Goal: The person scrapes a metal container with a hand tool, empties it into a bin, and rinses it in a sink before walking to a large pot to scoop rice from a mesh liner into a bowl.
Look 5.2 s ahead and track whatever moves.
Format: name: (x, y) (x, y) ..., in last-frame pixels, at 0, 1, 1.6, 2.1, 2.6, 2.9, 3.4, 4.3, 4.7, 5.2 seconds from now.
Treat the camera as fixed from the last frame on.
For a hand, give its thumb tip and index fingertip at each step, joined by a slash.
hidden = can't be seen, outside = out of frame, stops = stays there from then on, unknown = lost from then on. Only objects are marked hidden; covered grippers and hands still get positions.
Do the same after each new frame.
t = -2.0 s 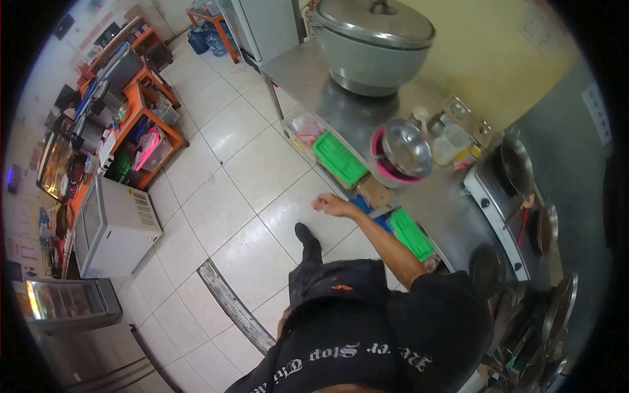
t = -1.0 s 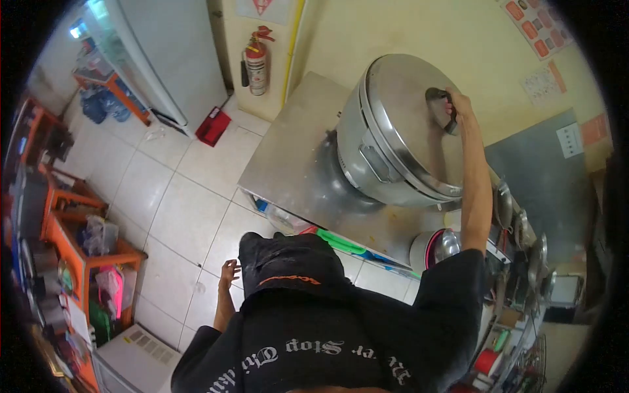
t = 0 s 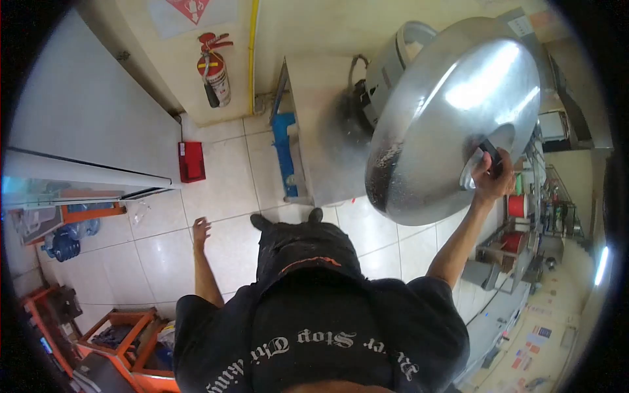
large round steel lid with black handle: (456, 126) (387, 243) (346, 181) (346, 192) (342, 193) (342, 193) hidden hidden hidden hidden
left hand: (205, 218)/(204, 216) (355, 206)/(362, 184) (360, 206)/(359, 179) (360, 206)/(360, 179) (324, 305)/(321, 293) (236, 342)/(230, 336) (158, 329)/(159, 326) (88, 316)/(96, 313) (69, 313)/(73, 313) (72, 333)/(75, 333)
right hand: (490, 150)/(505, 154) (392, 231)/(391, 233) (339, 162)/(341, 158) (344, 180)/(347, 173) (328, 288)/(326, 283) (306, 297)/(305, 298) (225, 285)/(234, 289) (83, 280)/(87, 280) (60, 280)/(64, 280) (49, 315)/(51, 309)

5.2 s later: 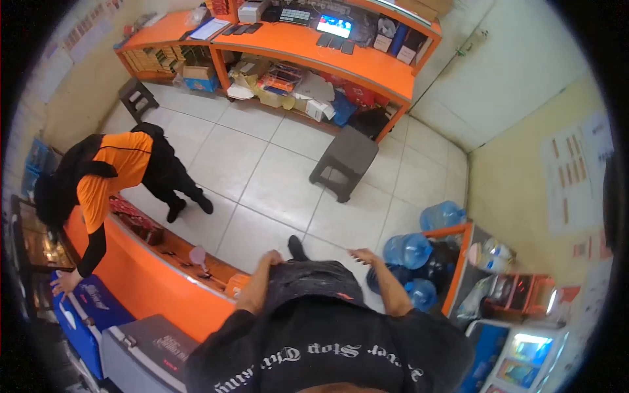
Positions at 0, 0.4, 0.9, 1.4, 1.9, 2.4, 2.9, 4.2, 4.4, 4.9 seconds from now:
left hand: (284, 261)/(280, 261) (265, 174)/(269, 174) (272, 63)/(270, 61) (317, 13)/(319, 10) (321, 12)/(323, 9) (321, 11)/(323, 8) (303, 50)/(309, 51) (389, 168)/(388, 165) (410, 258)/(408, 255) (359, 368)/(357, 365)
right hand: (349, 250)/(351, 254) (347, 223)/(344, 225) (343, 114)/(342, 117) (307, 115)/(305, 117) (292, 99)/(291, 103) (296, 107)/(294, 110) (281, 119)/(278, 123) (341, 245)/(338, 245) (322, 263)/(318, 263) (279, 322)/(280, 318)

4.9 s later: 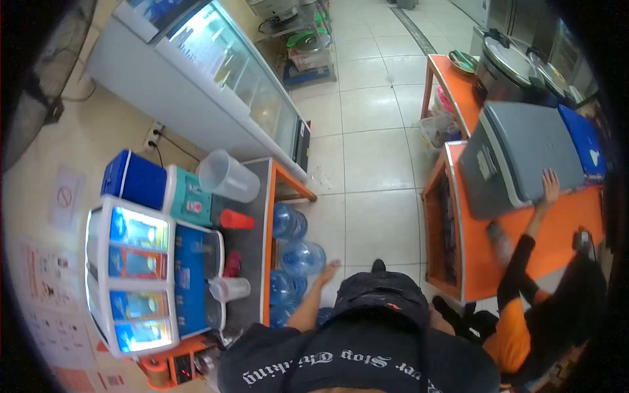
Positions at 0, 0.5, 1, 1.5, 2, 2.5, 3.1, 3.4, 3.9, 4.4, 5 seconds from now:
left hand: (337, 263)/(337, 261) (308, 220)/(308, 226) (326, 56)/(327, 59) (331, 48)/(332, 52) (316, 15)/(316, 17) (273, 23)/(272, 28) (269, 27)/(266, 31) (270, 21)/(265, 23) (284, 11)/(279, 9) outside (236, 2)/(232, 1)
right hand: (437, 284)/(436, 285) (399, 153)/(399, 157) (397, 126)/(397, 131) (389, 44)/(389, 46) (374, 24)/(376, 27) (355, 4)/(356, 7) outside outside outside outside outside

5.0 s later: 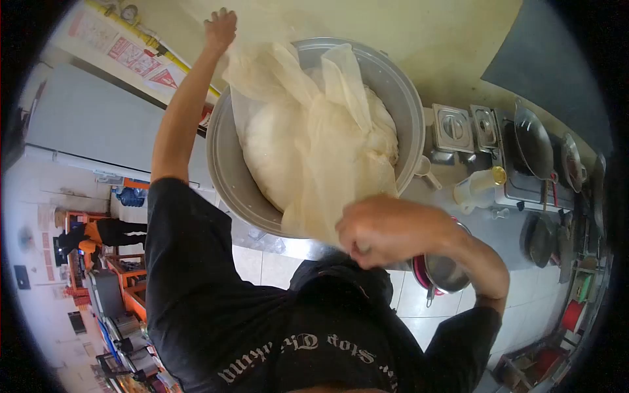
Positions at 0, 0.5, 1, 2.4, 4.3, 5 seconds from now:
cream mesh rice liner: (316, 138) (316, 147) (292, 161) (310, 144) (284, 147) (284, 147)
left hand: (232, 26)/(232, 9) (291, 167)/(304, 166) (127, 243)/(126, 232) (285, 66)/(281, 58) (286, 332)/(288, 328) (302, 379)/(301, 374)
right hand: (368, 248)/(370, 240) (354, 97)/(355, 93) (442, 64)/(451, 74) (434, 25)/(433, 12) (71, 134)/(81, 107) (253, 84)/(257, 67)

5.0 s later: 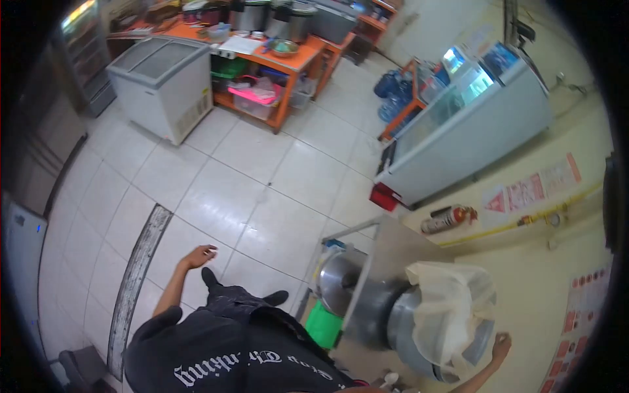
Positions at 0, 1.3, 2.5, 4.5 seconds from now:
left hand: (215, 252)/(216, 248) (187, 147)/(185, 149) (241, 58)/(243, 58) (287, 1)/outside
right hand: (498, 331)/(501, 332) (246, 143)/(248, 148) (392, 125)/(402, 135) (280, 87)/(282, 87)

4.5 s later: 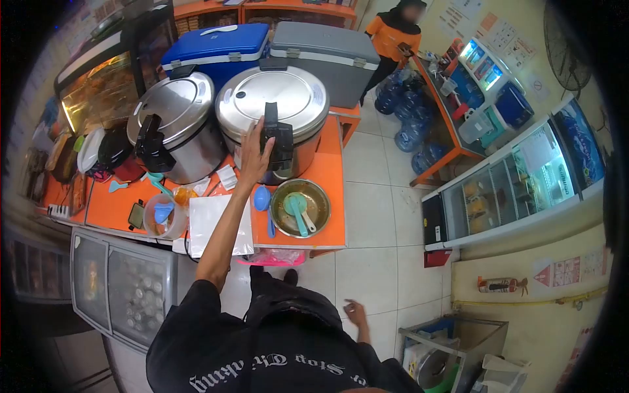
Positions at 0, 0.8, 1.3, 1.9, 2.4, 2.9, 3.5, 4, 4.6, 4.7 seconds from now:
hinged steel rice warmer lid with black latch: (272, 101) (289, 72) (271, 105) stops
hinged steel rice warmer lid with black latch: (171, 110) (171, 110) (171, 110) (171, 110) (169, 109) (160, 76) (172, 111) (170, 110) hidden hidden
blue plastic scoop: (264, 204) (264, 204) (264, 204) (264, 204) (264, 204) (264, 204) (254, 211) (267, 274) (365, 382) (363, 392)
left hand: (273, 136)/(260, 116) (291, 61)/(269, 12) (280, 142)/(264, 118) (137, 146)/(132, 135) (140, 141)/(127, 119) (121, 70)/(110, 46) (147, 151)/(138, 129) (154, 148)/(133, 148) (337, 353)/(347, 346) (323, 319)/(329, 310)
right hand: (345, 305)/(346, 299) (349, 301)/(350, 299) (367, 294)/(367, 293) (320, 302)/(320, 302) (276, 256)/(276, 252) (249, 228)/(255, 212) (247, 225)/(261, 218) (273, 298)/(278, 289) (355, 389)/(354, 386) outside/(354, 392)

